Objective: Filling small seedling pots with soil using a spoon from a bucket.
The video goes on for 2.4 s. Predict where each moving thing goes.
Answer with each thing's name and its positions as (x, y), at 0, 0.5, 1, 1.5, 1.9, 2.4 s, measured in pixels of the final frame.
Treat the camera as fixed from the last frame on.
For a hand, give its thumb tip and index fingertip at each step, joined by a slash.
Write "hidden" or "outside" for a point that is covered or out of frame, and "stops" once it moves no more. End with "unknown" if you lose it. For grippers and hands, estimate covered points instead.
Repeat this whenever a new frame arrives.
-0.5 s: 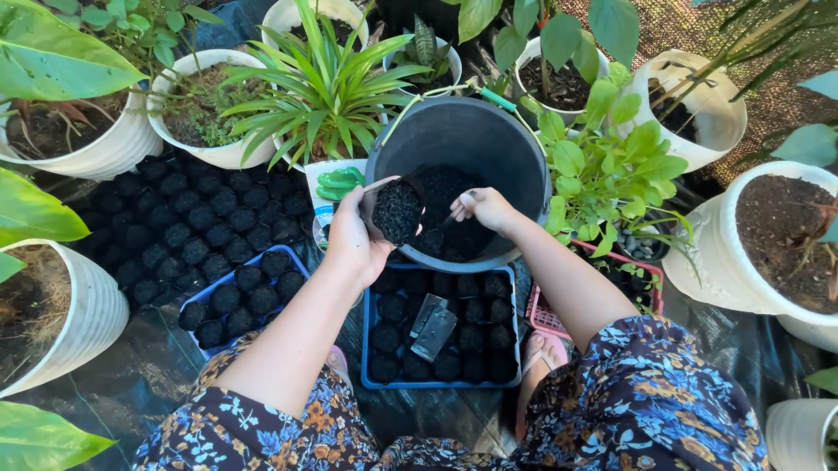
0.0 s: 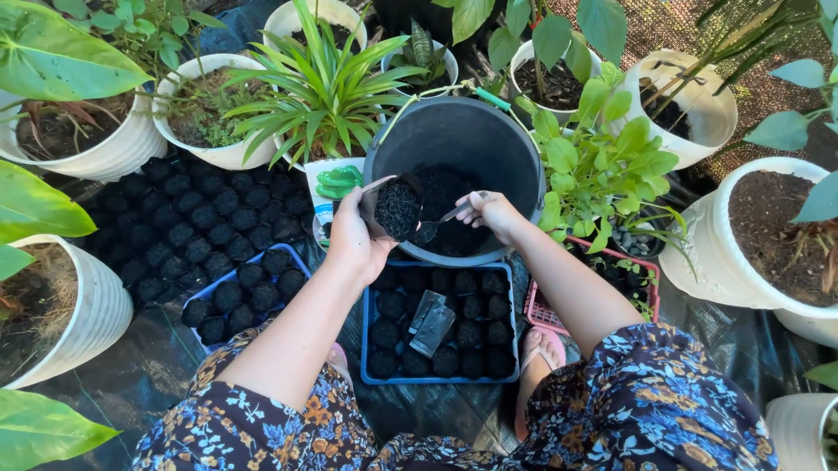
small black seedling bag: (393, 209) (392, 204) (407, 206) (431, 209) (431, 210) (440, 225)
metal spoon: (445, 218) (462, 212) (518, 175) (458, 236) (460, 229) (486, 229)
left hand: (356, 180)/(369, 192) (352, 190)/(366, 196) (371, 189)/(398, 176) (397, 186)/(421, 187) (398, 186)/(426, 187) (416, 198)/(441, 204)
right hand: (473, 191)/(458, 201) (499, 186)/(478, 197) (591, 138)/(554, 152) (454, 288)/(449, 265) (478, 301)/(460, 275) (538, 230)/(520, 243)

